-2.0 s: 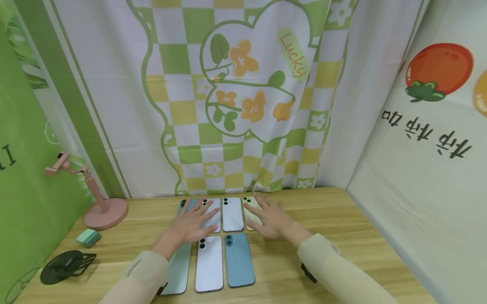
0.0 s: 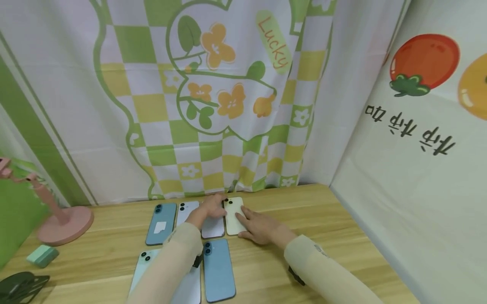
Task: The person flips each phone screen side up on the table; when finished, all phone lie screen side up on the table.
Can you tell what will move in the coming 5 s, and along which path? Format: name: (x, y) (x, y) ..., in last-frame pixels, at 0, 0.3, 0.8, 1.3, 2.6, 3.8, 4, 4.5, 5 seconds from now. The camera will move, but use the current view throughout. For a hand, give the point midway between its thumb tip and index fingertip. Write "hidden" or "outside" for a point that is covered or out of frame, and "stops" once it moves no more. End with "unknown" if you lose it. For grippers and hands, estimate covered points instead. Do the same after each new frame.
pale yellow phone: (236, 215) (236, 215) (237, 213) (238, 210) (245, 210) stops
left hand: (230, 203) (229, 200) (229, 195) (235, 204) (248, 211) (253, 220) (253, 221) (252, 218) (230, 209)
right hand: (240, 222) (242, 222) (242, 221) (241, 216) (250, 202) (259, 204) (258, 204) (257, 204) (239, 201)

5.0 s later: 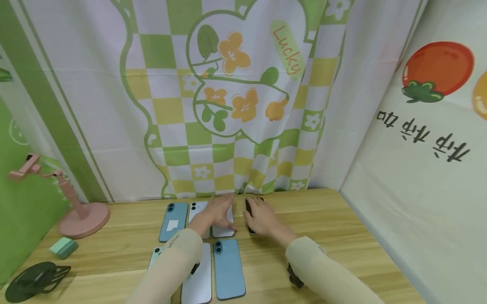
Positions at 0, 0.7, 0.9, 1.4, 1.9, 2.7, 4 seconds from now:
left hand: (240, 210) (221, 212) (221, 211) (222, 211) (217, 201) (218, 204) (233, 207)
right hand: (250, 202) (225, 223) (225, 225) (225, 225) (224, 223) (223, 213) (234, 204)

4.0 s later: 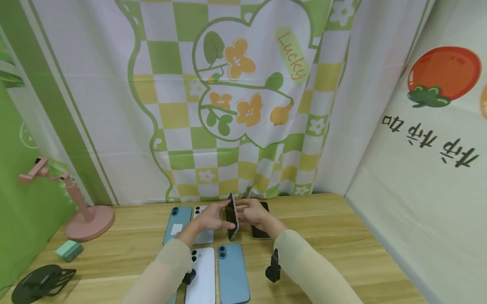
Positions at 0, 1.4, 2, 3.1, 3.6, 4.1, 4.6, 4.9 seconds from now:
left hand: (237, 211) (243, 219) (241, 215) (200, 216) (200, 215) (198, 206) stops
right hand: (238, 208) (249, 211) (246, 209) unknown

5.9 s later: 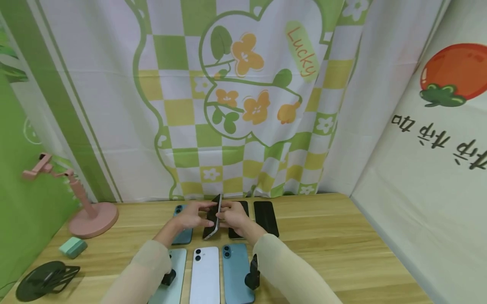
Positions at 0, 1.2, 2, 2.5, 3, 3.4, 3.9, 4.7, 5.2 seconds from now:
left hand: (220, 212) (224, 220) (218, 214) (184, 209) (181, 214) (181, 214) (178, 207) (179, 211) (185, 209)
right hand: (220, 209) (225, 209) (227, 207) (195, 221) (184, 229) (183, 234) (184, 232) (186, 224) (187, 212)

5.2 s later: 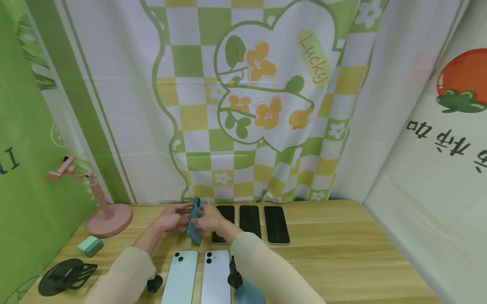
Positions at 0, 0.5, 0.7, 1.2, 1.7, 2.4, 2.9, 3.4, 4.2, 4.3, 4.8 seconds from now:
left hand: (197, 212) (202, 214) (202, 216) (202, 222) (203, 224) (202, 223) (225, 231) (242, 263) (240, 255) (240, 253) (239, 246)
right hand: (198, 214) (200, 216) (203, 217) (208, 218) (208, 218) (203, 223) (230, 249) (248, 293) (247, 292) (246, 290) (245, 279)

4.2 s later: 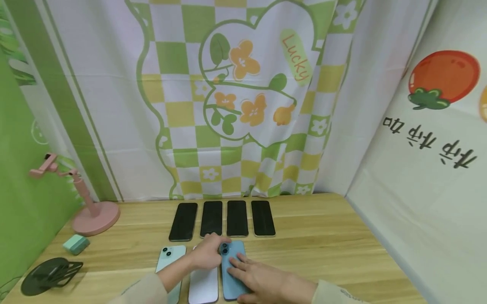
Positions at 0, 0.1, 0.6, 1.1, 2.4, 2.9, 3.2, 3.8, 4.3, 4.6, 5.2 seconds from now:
left hand: (227, 248) (228, 246) (226, 239) (236, 248) (248, 262) (248, 269) (248, 267) (247, 269) (223, 258) (209, 262) (203, 251)
right hand: (234, 282) (233, 280) (232, 270) (237, 252) (253, 255) (257, 262) (258, 256) (253, 259) (234, 259) (214, 275) (204, 288)

